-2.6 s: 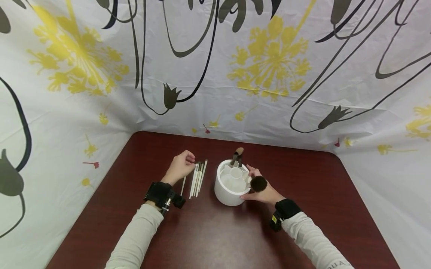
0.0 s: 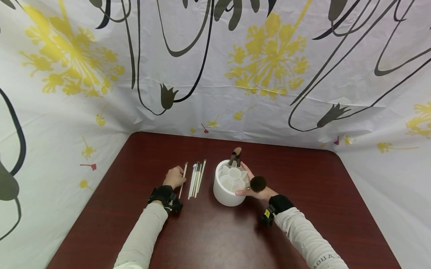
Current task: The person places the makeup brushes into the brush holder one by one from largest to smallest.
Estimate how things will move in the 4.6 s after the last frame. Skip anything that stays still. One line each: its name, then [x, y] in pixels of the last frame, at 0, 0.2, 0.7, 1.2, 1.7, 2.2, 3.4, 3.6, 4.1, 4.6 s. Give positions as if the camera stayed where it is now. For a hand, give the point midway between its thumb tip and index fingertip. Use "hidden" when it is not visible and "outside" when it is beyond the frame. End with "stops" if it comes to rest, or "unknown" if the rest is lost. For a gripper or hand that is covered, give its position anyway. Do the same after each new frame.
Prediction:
slim white brush with light brown tip: [183, 180] [183, 180] [183, 178] [185, 174] [197, 162] [210, 155] [220, 158] [221, 161] stops
left hand: [185, 178] [185, 178] [185, 176] [188, 171] [199, 161] [212, 153] [221, 158] [222, 159] [208, 153] [195, 159]

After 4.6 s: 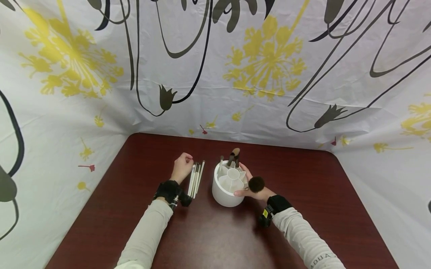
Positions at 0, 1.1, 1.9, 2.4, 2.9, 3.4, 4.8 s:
slim pale lavender brush: [191, 182] [191, 181] [190, 182] [190, 182] [188, 182] [189, 179] [211, 158]
left hand: [194, 160] [192, 175] [191, 175] [193, 176] [192, 175] [193, 170] [214, 149]

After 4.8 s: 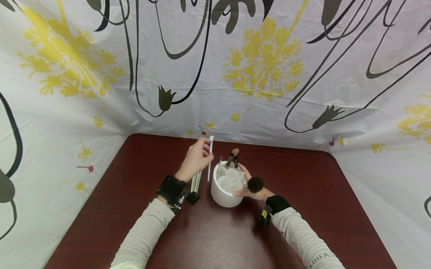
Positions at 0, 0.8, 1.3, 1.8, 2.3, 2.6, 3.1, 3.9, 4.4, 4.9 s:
slim pale lavender brush: [210, 158] [217, 155] [217, 157] [218, 161] [219, 164] [221, 167] stops
left hand: [213, 149] [220, 147] [219, 149] [220, 156] [220, 160] [215, 157] [199, 154] [195, 168] [195, 173] [194, 175]

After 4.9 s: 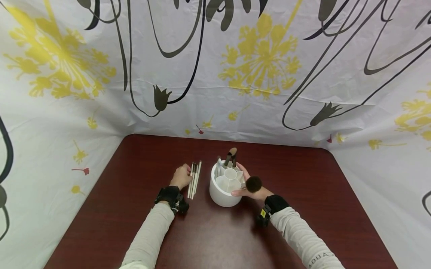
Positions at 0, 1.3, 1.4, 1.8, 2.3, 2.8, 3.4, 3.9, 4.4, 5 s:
slim cream brush with brown tip: [191, 180] [185, 179] [186, 178] [188, 175] [191, 171] [201, 167] [208, 162] [212, 158] stops
left hand: [192, 175] [190, 176] [189, 175] [193, 170] [195, 167] [205, 163] [210, 160] [213, 156] [214, 154] [216, 158]

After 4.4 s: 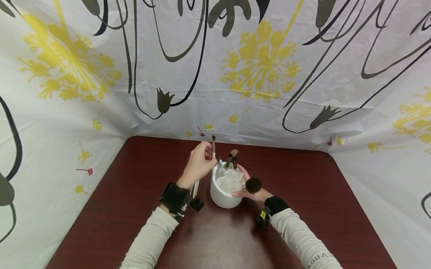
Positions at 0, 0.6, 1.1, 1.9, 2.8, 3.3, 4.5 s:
slim cream brush with brown tip: [214, 155] [215, 159] [216, 161] [217, 165] [222, 162] stops
left hand: [216, 155] [217, 159] [218, 162] [218, 164] [203, 163] [198, 166] [195, 175]

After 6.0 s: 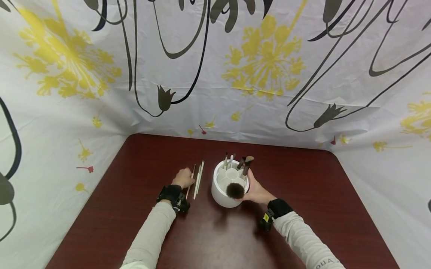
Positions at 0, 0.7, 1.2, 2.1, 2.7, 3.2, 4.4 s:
slim cream brush with small dark tip: [191, 181] [190, 174] [197, 168] [211, 158] [213, 155] [213, 156] [218, 162]
left hand: [193, 181] [193, 172] [199, 167] [213, 159] [214, 156] [215, 156] [219, 161]

